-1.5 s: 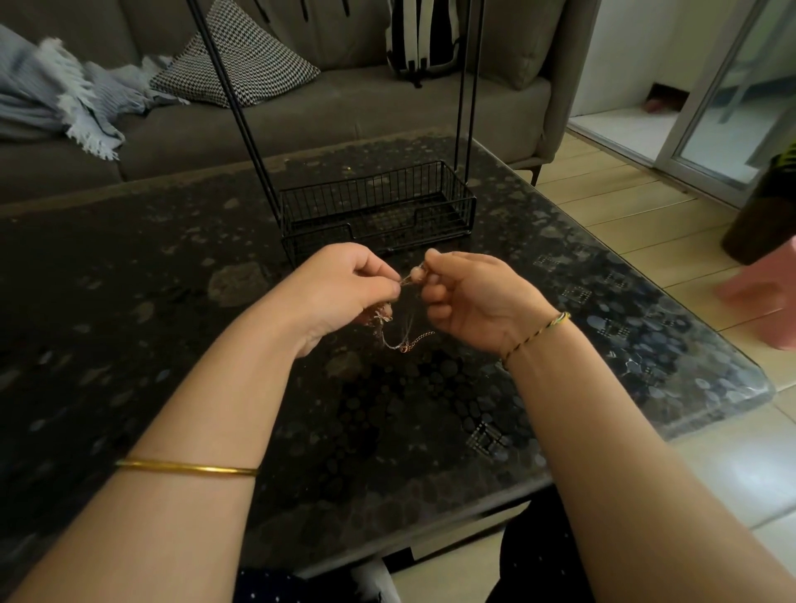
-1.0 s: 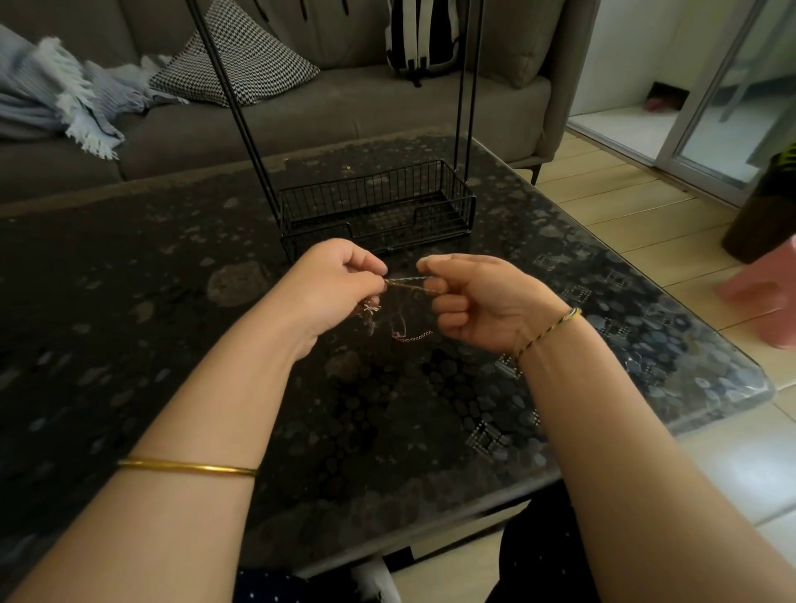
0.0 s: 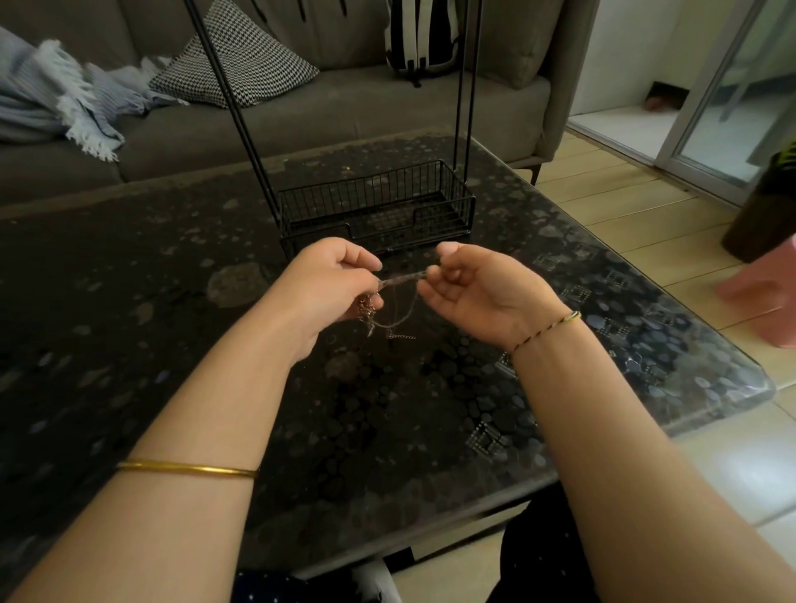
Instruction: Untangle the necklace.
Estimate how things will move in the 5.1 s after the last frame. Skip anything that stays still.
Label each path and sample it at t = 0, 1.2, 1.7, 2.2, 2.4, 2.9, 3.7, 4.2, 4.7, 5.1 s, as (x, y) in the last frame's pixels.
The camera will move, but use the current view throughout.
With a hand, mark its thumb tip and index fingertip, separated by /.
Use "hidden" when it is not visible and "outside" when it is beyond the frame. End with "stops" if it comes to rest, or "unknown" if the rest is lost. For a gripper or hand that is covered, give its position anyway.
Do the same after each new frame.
tangled thin chain necklace: (383, 300) (390, 302) (391, 301) (394, 301) (390, 298) (383, 292) (376, 287) (384, 293) (372, 273) (377, 285)
left hand: (372, 282)/(381, 266) (389, 279)/(399, 261) (383, 288)/(393, 262) (392, 280)/(401, 260) (375, 278)/(395, 265) (364, 286)/(380, 284) (371, 277)/(380, 265) (383, 265)/(384, 285) (355, 245)/(365, 256) (365, 253)/(376, 273)
right hand: (435, 258)/(436, 246) (402, 279)/(408, 292) (391, 284)/(393, 297) (403, 283)/(412, 291) (414, 274)/(425, 285) (450, 255)/(444, 261) (420, 277)/(422, 281) (444, 251)/(440, 245) (455, 254)/(446, 254) (449, 265)/(435, 251)

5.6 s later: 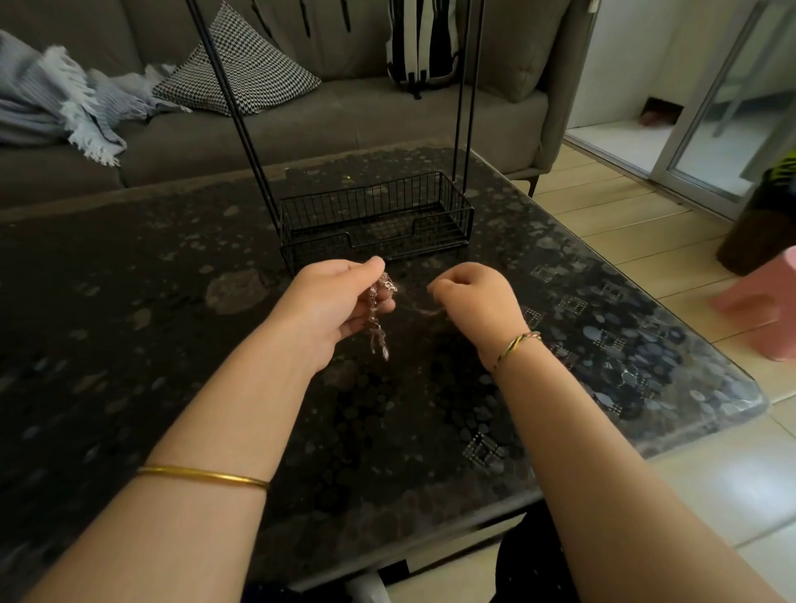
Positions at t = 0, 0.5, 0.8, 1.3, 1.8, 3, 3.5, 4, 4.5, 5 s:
tangled thin chain necklace: (381, 302) (392, 314) (393, 313) (397, 309) (396, 306) (386, 310) (391, 317) (395, 324) stops
left hand: (381, 260)/(387, 275) (391, 255)/(390, 274) (395, 255)/(398, 293) (401, 281)/(405, 286) (397, 269)/(405, 285) (366, 285)/(379, 282) (390, 292)/(402, 288) (384, 295)/(399, 284) (407, 277)/(414, 281) (400, 276)/(410, 283)
right hand: (430, 281)/(421, 286) (392, 274)/(395, 282) (411, 257)/(408, 278) (437, 248)/(426, 274) (443, 242)/(428, 270) (410, 241)/(407, 270) (429, 254)/(420, 271) (418, 264)/(406, 274) (412, 255)/(408, 281) (408, 277)/(393, 279)

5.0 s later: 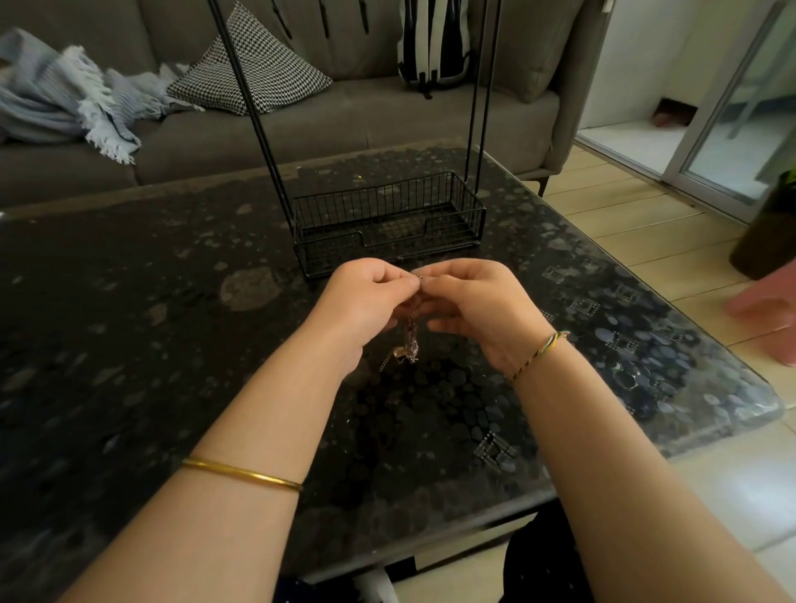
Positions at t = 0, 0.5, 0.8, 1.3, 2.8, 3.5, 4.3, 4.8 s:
left hand: (413, 276)/(423, 283) (424, 290)/(429, 299) (407, 281)/(414, 284) (395, 269)/(414, 265) (406, 307)/(414, 298) (404, 279)/(409, 286) (400, 275)/(406, 292) (394, 265)/(401, 303)
right hand: (422, 277)/(406, 279) (427, 268)/(422, 275) (431, 269)/(417, 275) (440, 271)/(431, 254) (455, 261)/(453, 258) (412, 297)/(415, 295) (420, 286)/(416, 286) (411, 298)/(405, 302)

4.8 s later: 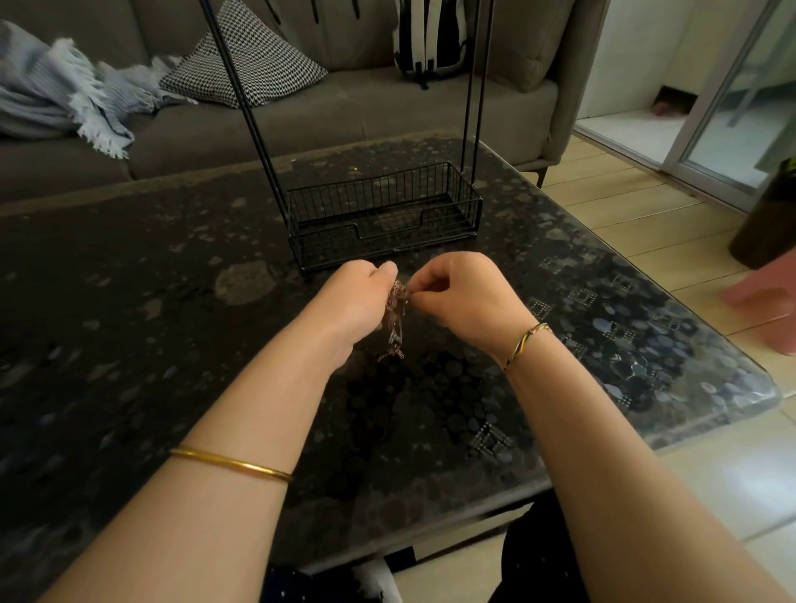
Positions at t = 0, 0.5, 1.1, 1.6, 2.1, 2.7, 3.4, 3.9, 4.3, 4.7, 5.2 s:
tangled thin chain necklace: (396, 313) (404, 303) (414, 300) (409, 297) (404, 294) (406, 311) (415, 319) (413, 318) (417, 314) (400, 315) (407, 308)
left hand: (389, 256)/(397, 295) (394, 254)/(403, 286) (412, 279)/(411, 284) (387, 268)/(394, 278) (396, 261)/(408, 271) (387, 270)/(398, 270) (413, 289)/(414, 284) (376, 272)/(384, 269) (413, 290)/(418, 285) (389, 269)/(400, 267) (403, 286)/(415, 280)
right hand: (406, 290)/(400, 293) (425, 272)/(415, 273) (423, 271)/(414, 262) (416, 281)/(413, 272) (418, 272)/(416, 276) (408, 285)/(402, 287) (414, 273)/(409, 282) (421, 272)/(411, 274) (424, 274)/(410, 268) (405, 278)/(398, 279) (426, 267)/(417, 268)

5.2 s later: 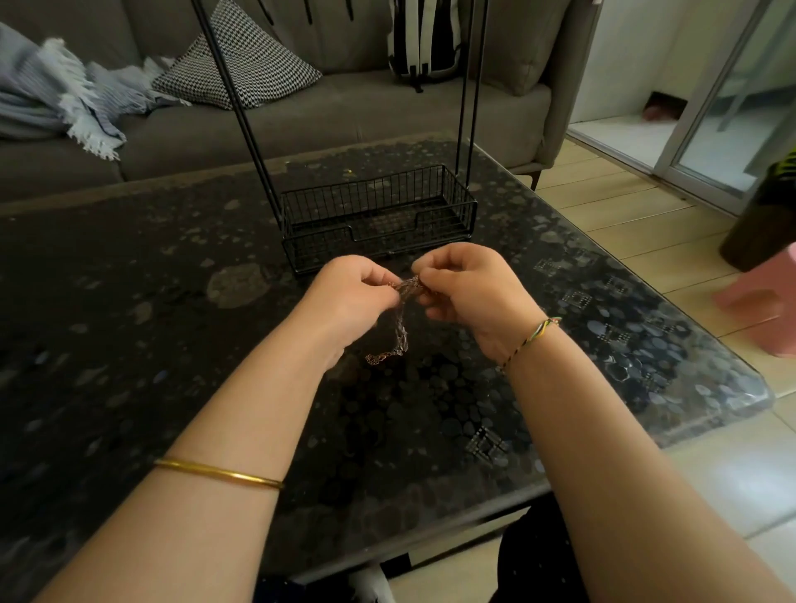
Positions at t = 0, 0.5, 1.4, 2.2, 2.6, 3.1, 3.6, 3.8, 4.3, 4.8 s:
tangled thin chain necklace: (402, 311) (397, 318) (397, 297) (418, 286) (410, 294) (396, 300) (402, 302) (400, 302) (403, 296) (408, 304)
left hand: (398, 289)/(409, 283) (390, 282)/(397, 267) (364, 261)/(376, 259) (407, 273)/(423, 277) (397, 284)/(400, 284) (385, 266)/(396, 266) (397, 297)/(401, 294) (389, 294)/(396, 295) (380, 270)/(393, 268) (395, 295)/(396, 301)
right hand: (421, 270)/(412, 271) (405, 277)/(404, 283) (412, 291)/(413, 294) (449, 254)/(448, 251) (435, 261)/(432, 248) (401, 276)/(408, 282) (430, 256)/(427, 262) (427, 263)/(423, 265) (417, 274)/(411, 281) (427, 256)/(415, 258)

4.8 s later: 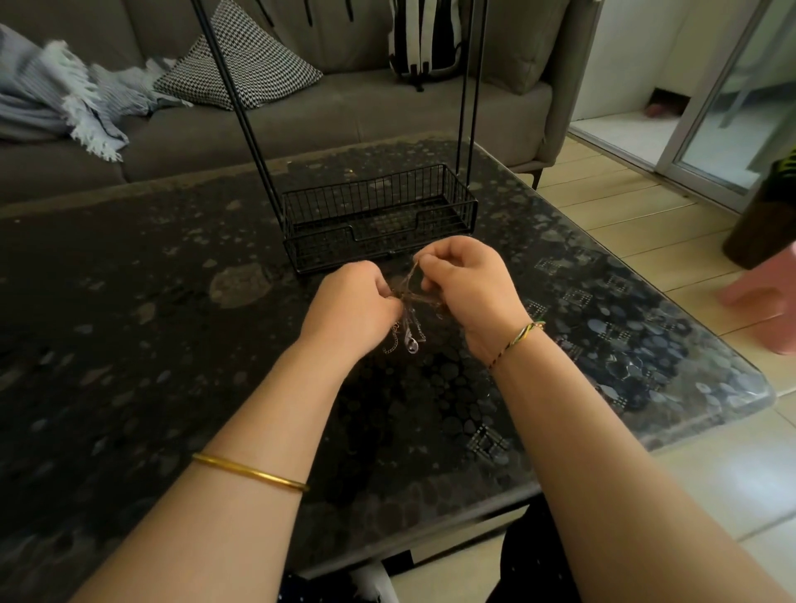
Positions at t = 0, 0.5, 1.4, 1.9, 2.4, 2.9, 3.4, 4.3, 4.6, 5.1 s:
tangled thin chain necklace: (409, 303) (396, 298) (392, 304) (404, 303) (393, 300) (388, 305) (393, 307) (393, 322) (389, 319) (400, 309)
left hand: (396, 295)/(397, 301) (376, 275)/(391, 267) (373, 276)/(395, 268) (376, 309)/(411, 298) (386, 273)/(395, 272) (385, 264)/(394, 270) (386, 263)/(397, 270) (400, 265)/(412, 270) (397, 266)/(408, 271) (385, 256)/(398, 258)
right hand: (427, 255)/(415, 258) (407, 278)/(403, 287) (383, 276)/(394, 294) (424, 263)/(419, 274) (418, 263)/(416, 271) (414, 271)/(415, 273) (410, 266)/(411, 268) (416, 267)/(413, 267) (418, 263)/(414, 262) (409, 273)/(403, 276)

